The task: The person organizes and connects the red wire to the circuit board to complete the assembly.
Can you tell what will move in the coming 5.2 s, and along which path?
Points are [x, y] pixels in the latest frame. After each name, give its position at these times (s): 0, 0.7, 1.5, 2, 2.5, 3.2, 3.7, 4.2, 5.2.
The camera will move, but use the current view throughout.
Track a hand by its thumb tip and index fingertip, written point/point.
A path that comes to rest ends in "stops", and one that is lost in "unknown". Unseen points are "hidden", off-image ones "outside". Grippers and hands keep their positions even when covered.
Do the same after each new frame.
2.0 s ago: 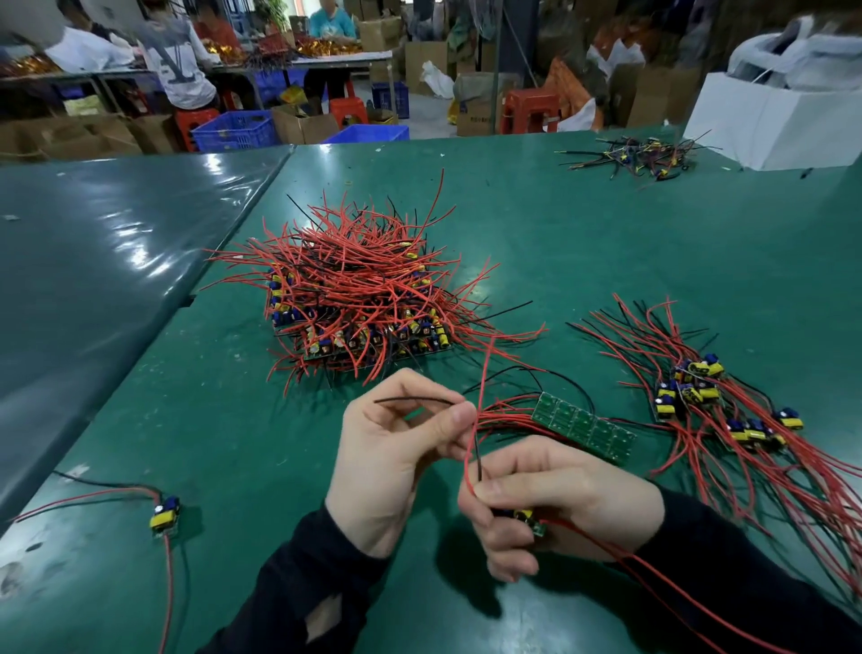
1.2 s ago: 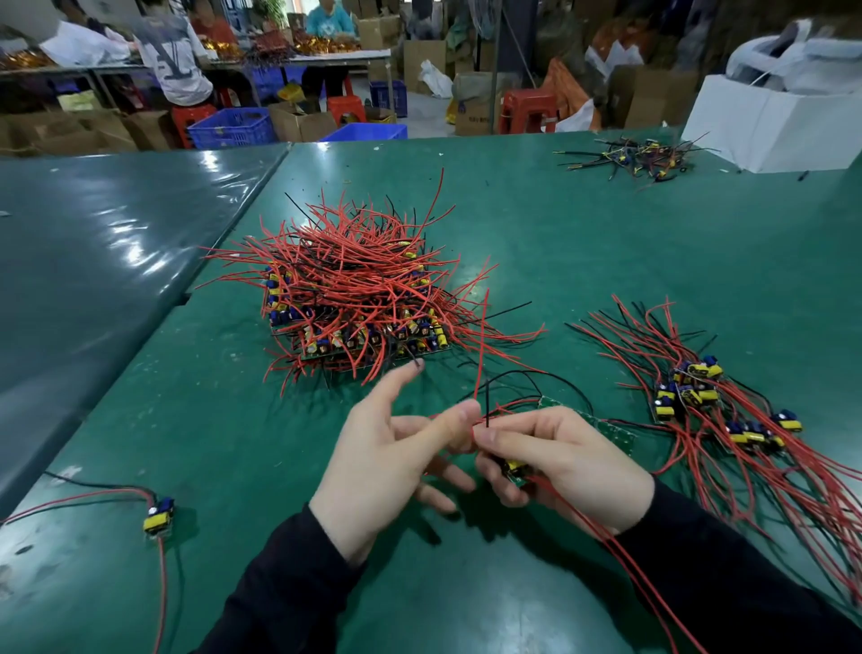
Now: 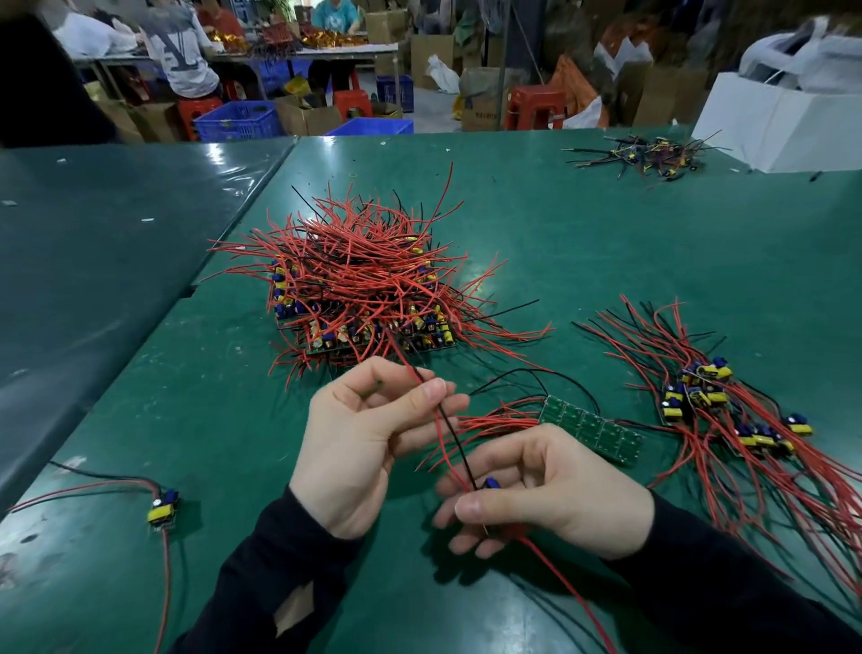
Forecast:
small yellow-and-blue circuit module with red and black wires: [493, 499] [505, 457] [497, 470] [511, 484] [517, 499] [496, 502] [494, 496] [491, 503] [481, 523]
left hand: [444, 398]/[433, 389] [465, 410]/[462, 374] [484, 426]/[491, 415] [490, 429]/[501, 420] [500, 456]/[490, 436] [472, 423]/[481, 423] [474, 426]/[475, 410] [445, 398]/[453, 387] [415, 372]/[422, 367]
right hand: [461, 514]/[437, 494] [476, 452]/[463, 456] [476, 443]/[457, 462] [462, 453]/[475, 486] [477, 465]/[479, 504] [464, 458]/[468, 491] [465, 458]/[468, 491] [458, 463]/[460, 497] [448, 486]/[452, 516]

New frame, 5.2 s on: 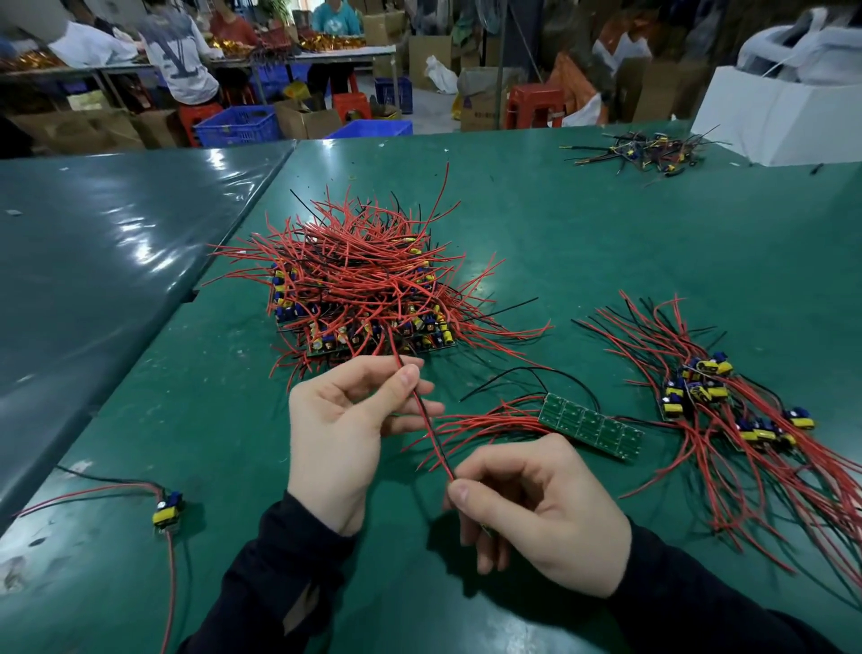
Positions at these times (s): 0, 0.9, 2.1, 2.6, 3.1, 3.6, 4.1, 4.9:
small yellow-and-blue circuit module with red and black wires: [482, 519] [482, 540] [492, 486] [490, 513] [486, 512] [508, 464] [489, 507] [531, 394]
left hand: [416, 371]/[423, 367] [398, 360]/[399, 342] [444, 392]/[443, 398] [389, 355]/[385, 365] [378, 345]/[372, 350] [490, 426]/[500, 404] [387, 364]/[392, 357] [532, 454]/[524, 452]
right hand: [450, 483]/[454, 513] [447, 501]/[448, 530] [464, 449]/[469, 485] [456, 479]/[467, 507] [453, 479]/[461, 504] [482, 426]/[477, 452] [451, 473]/[456, 503] [534, 372]/[531, 371]

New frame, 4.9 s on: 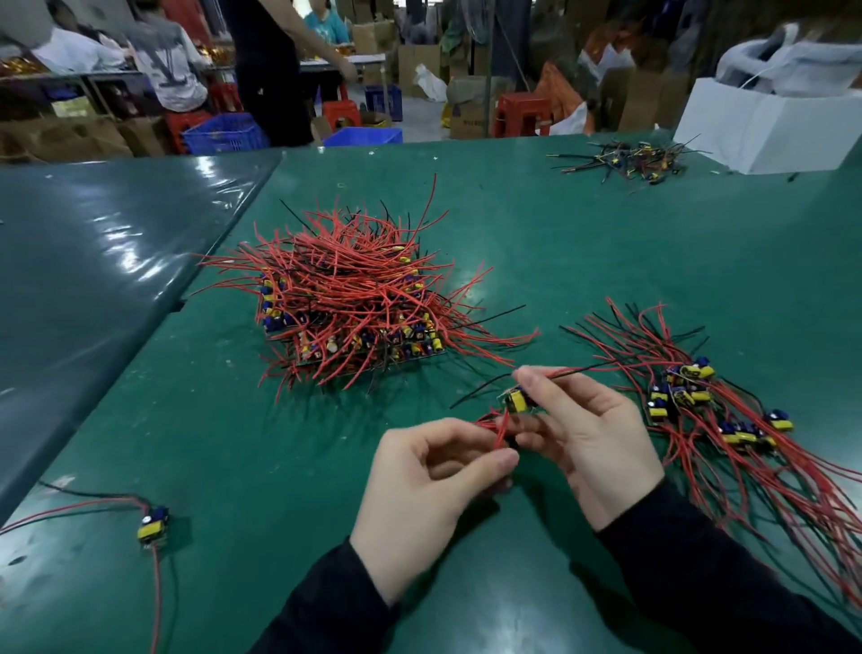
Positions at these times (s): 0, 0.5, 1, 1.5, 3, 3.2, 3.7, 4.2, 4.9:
small yellow-and-blue circuit module with red and black wires: [517, 401] [497, 409] [497, 409] [515, 400] [553, 372] [556, 372] [567, 365] [575, 361] [542, 379]
left hand: [519, 460]/[511, 458] [493, 451]/[499, 462] [466, 441]/[471, 454] [465, 443]/[473, 447] [497, 493]/[491, 489] [492, 485]/[483, 481] [493, 488]/[473, 492] [478, 472]/[491, 490] [497, 430]/[474, 459]
right hand: [520, 379]/[517, 378] [498, 399]/[482, 385] [500, 400]/[485, 382] [483, 422]/[491, 410] [521, 390]/[524, 374] [520, 385]/[527, 372] [534, 373]/[539, 363] [538, 368]/[547, 356] [507, 395]/[516, 377]

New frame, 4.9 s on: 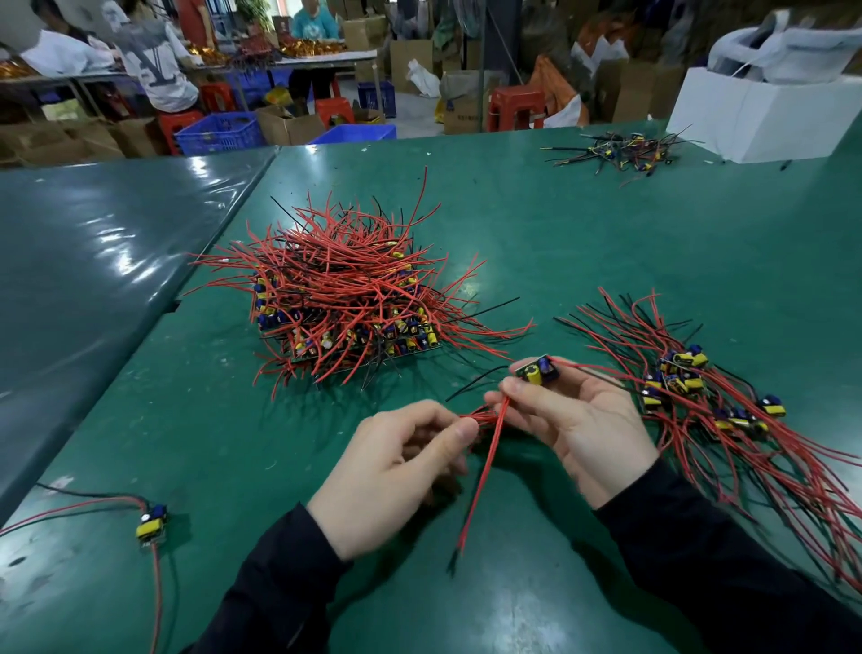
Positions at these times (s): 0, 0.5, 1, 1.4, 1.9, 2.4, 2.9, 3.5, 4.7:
small yellow-and-blue circuit module with red and black wires: [536, 371] [504, 396] [549, 361] [565, 350] [563, 344] [484, 494] [487, 497] [573, 494] [642, 346]
left hand: [491, 422]/[470, 452] [460, 422]/[464, 448] [452, 419]/[440, 450] [448, 419]/[437, 459] [471, 455]/[446, 486] [468, 430]/[479, 420] [454, 419]/[464, 417] [375, 363]/[391, 357] [434, 385]/[455, 422]
right hand: [501, 388]/[510, 370] [496, 379]/[487, 404] [540, 339]/[527, 366] [563, 325]/[545, 352] [574, 324]/[543, 334] [457, 454]/[460, 486] [451, 457]/[469, 495] [524, 455]/[535, 479] [534, 431]/[541, 394]

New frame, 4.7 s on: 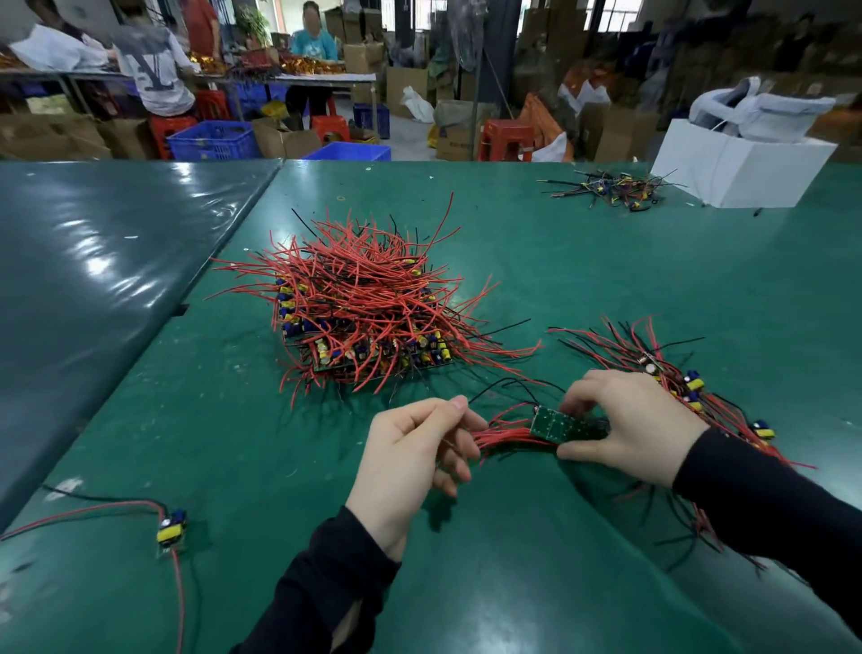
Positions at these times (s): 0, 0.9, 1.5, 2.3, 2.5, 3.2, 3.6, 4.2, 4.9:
green strip of joined circuit boards with wires: [571, 429] [515, 448] [517, 440] [519, 451] [520, 448] [534, 461] [557, 433] [560, 425] [584, 431]
small yellow-and-blue circuit module with red and black wires: hidden hidden hidden hidden hidden [483, 442] [468, 435] [447, 446] [429, 502]
left hand: [463, 397]/[485, 433] [476, 443]/[461, 421] [486, 432]/[480, 413] [488, 431]/[493, 432] [495, 419]/[491, 446] [494, 419]/[498, 469] [484, 408]/[473, 460] [474, 430]/[451, 468] [469, 429]/[452, 456]
right hand: [548, 446]/[554, 411] [484, 468]/[488, 436] [497, 454]/[489, 454] [493, 442]/[528, 470] [501, 440]/[522, 465] [515, 450]/[491, 464] [528, 401]/[525, 434] [542, 397]/[552, 424] [500, 417]/[472, 473]

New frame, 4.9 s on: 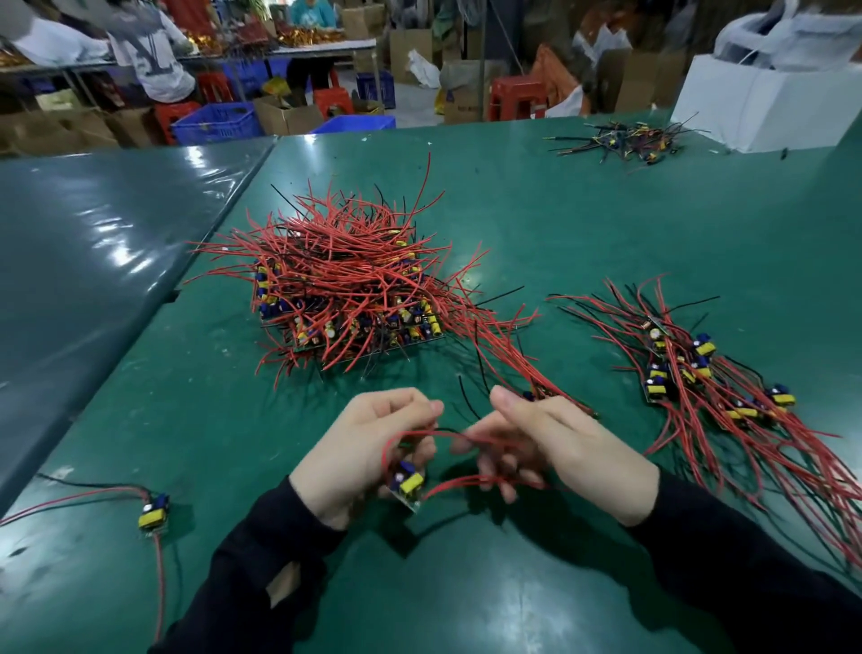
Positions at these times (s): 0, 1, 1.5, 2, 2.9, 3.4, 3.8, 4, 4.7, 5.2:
small yellow-and-blue circuit module with red and black wires: [405, 483] [463, 423] [468, 454] [470, 462] [463, 459] [478, 473] [503, 455] [505, 459] [505, 462] [505, 468]
left hand: [449, 406]/[429, 435] [476, 442]/[491, 412] [487, 466]/[502, 436] [478, 452]/[475, 444] [447, 395]/[461, 391] [448, 400]/[452, 393] [475, 426]/[498, 416] [481, 425]/[490, 421] [471, 418]/[475, 398] [449, 399]/[450, 402]
right hand: [474, 394]/[452, 452] [455, 454]/[472, 498] [463, 446]/[490, 492] [465, 446]/[463, 485] [447, 470]/[452, 481] [466, 446]/[447, 466] [482, 429]/[460, 453] [479, 430]/[475, 460] [470, 432]/[479, 464] [457, 439]/[474, 471]

